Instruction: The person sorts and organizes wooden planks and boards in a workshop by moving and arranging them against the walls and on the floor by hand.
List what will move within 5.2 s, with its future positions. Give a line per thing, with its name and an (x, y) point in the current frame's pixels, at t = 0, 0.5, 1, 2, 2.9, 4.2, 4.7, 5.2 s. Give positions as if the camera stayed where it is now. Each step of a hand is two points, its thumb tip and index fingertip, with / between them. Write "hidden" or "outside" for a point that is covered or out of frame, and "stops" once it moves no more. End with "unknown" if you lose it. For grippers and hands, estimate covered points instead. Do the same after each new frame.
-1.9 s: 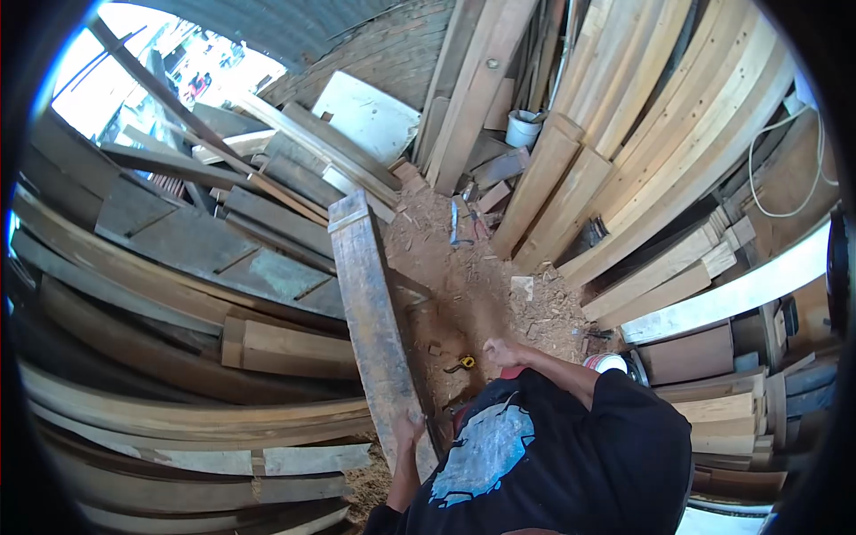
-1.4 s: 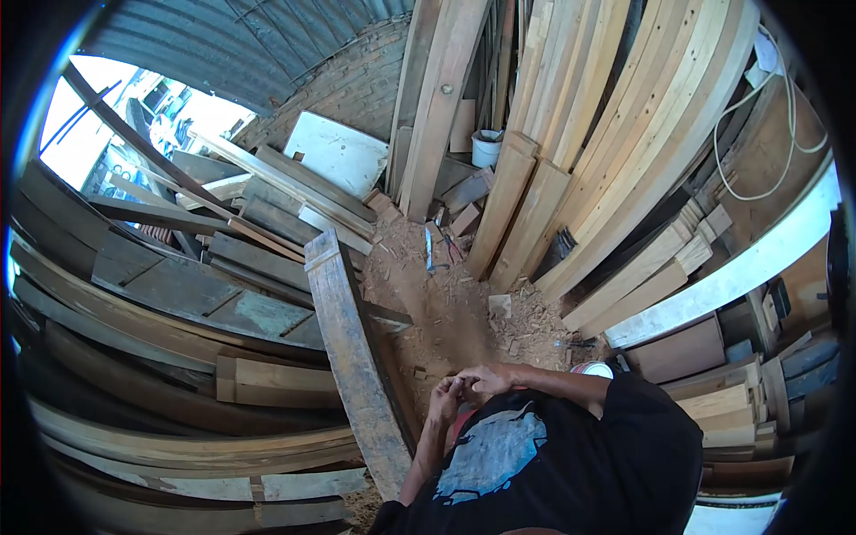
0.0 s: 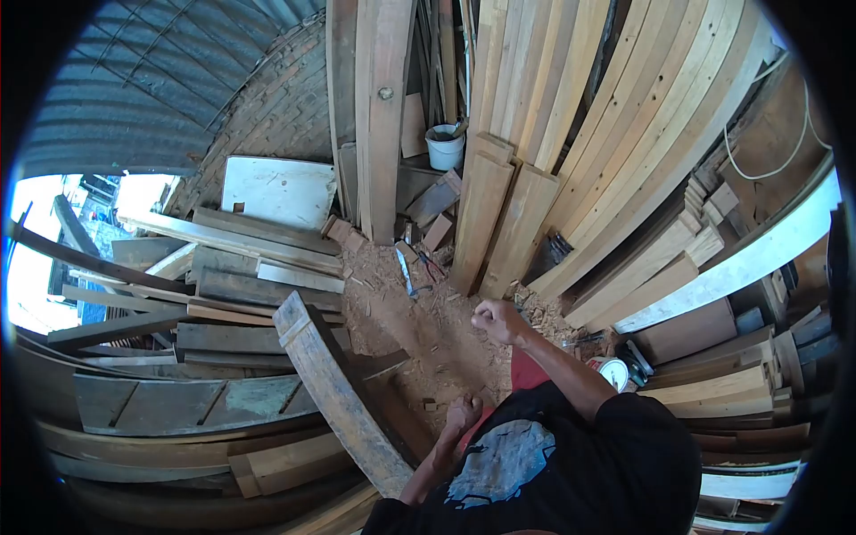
brown wooden plank: (479, 221) (481, 216) (478, 229) (475, 359) (461, 348) (475, 336) (478, 335) (456, 302)
left hand: (477, 399)/(473, 395) (481, 342)/(481, 342) (477, 348)/(474, 347) (477, 404)/(477, 403) (431, 378)/(445, 370) (480, 379)/(460, 369) (479, 382)/(458, 366) (456, 312)/(428, 301)
right hand: (476, 318)/(477, 314) (502, 170)/(511, 158) (489, 190)/(498, 177) (515, 368)/(517, 358) (525, 359)/(529, 355) (480, 369)/(480, 378) (484, 365)/(482, 375) (472, 288)/(471, 286)

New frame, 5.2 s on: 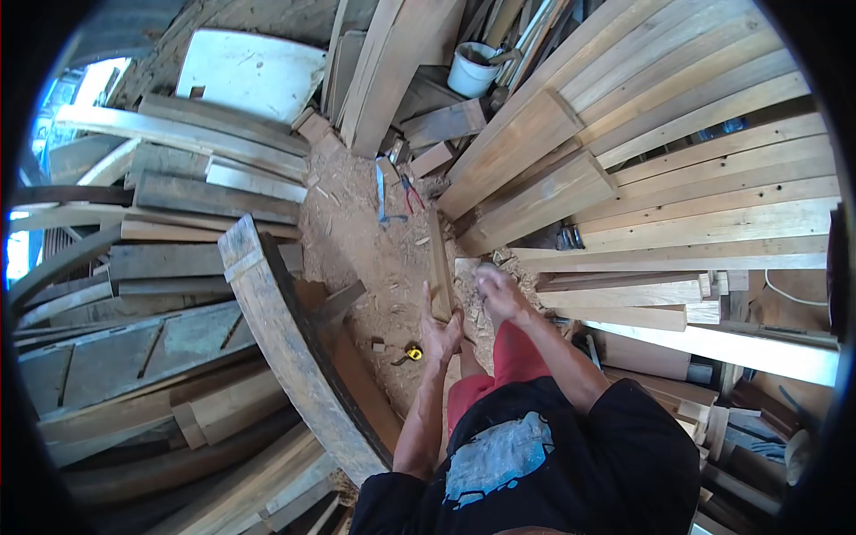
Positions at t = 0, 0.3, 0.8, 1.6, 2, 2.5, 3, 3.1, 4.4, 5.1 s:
brown wooden plank: (440, 261) (431, 246) (417, 260) (418, 277) (426, 290) (415, 297) (411, 297) (410, 293) (471, 183) (486, 165)
wooden plank with pale streaks: (512, 152) (512, 152) (505, 163) (499, 247) (475, 276) (467, 286) (470, 287) (467, 275) (508, 274) (501, 257)
left hand: (457, 309)/(425, 283) (446, 269)/(413, 250) (419, 264)/(389, 253) (419, 306)/(395, 294) (426, 329)/(404, 318) (407, 337)/(387, 328) (399, 334)/(381, 327) (401, 330)/(379, 322) (516, 127)/(477, 133) (515, 256)/(484, 249)
right hand: (480, 280)/(477, 273) (554, 167)/(567, 148) (558, 143)/(573, 124) (539, 296)/(542, 271) (514, 349)/(515, 305) (506, 360)/(490, 323) (509, 357)/(493, 327) (505, 342)/(496, 308) (560, 283)/(570, 258) (546, 250)/(540, 234)

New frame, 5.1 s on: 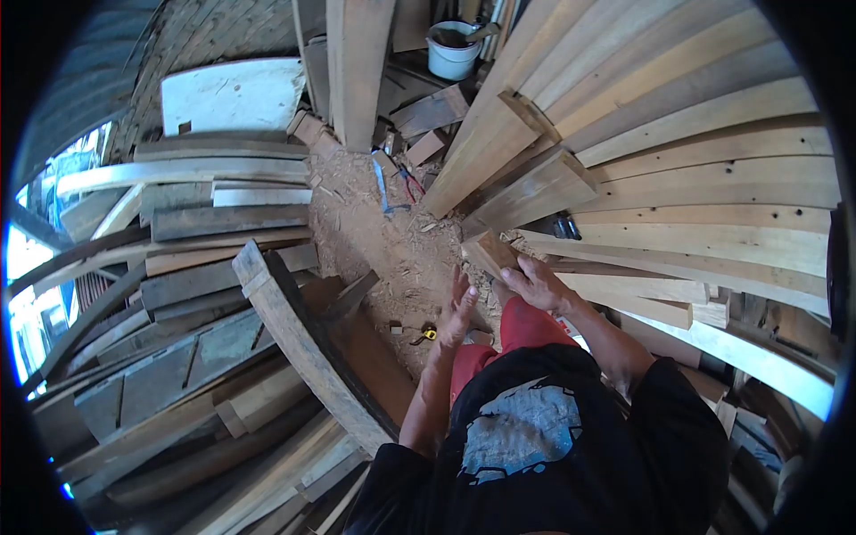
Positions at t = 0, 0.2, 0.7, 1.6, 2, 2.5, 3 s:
wooden plank with pale streaks: (491, 254) (454, 283) (412, 392) (378, 449) (370, 457) (360, 459) (357, 451)
left hand: (470, 285)/(452, 266) (462, 300)/(443, 283) (414, 445)/(403, 428) (443, 506)/(438, 494) (426, 507)/(422, 499) (403, 511)/(402, 504) (408, 500)/(401, 503)
right hand: (504, 275)/(503, 253) (472, 320)/(461, 300) (461, 350)/(466, 351) (368, 431)/(371, 426) (379, 448)/(384, 444) (418, 405)/(424, 406) (424, 406)/(427, 404)

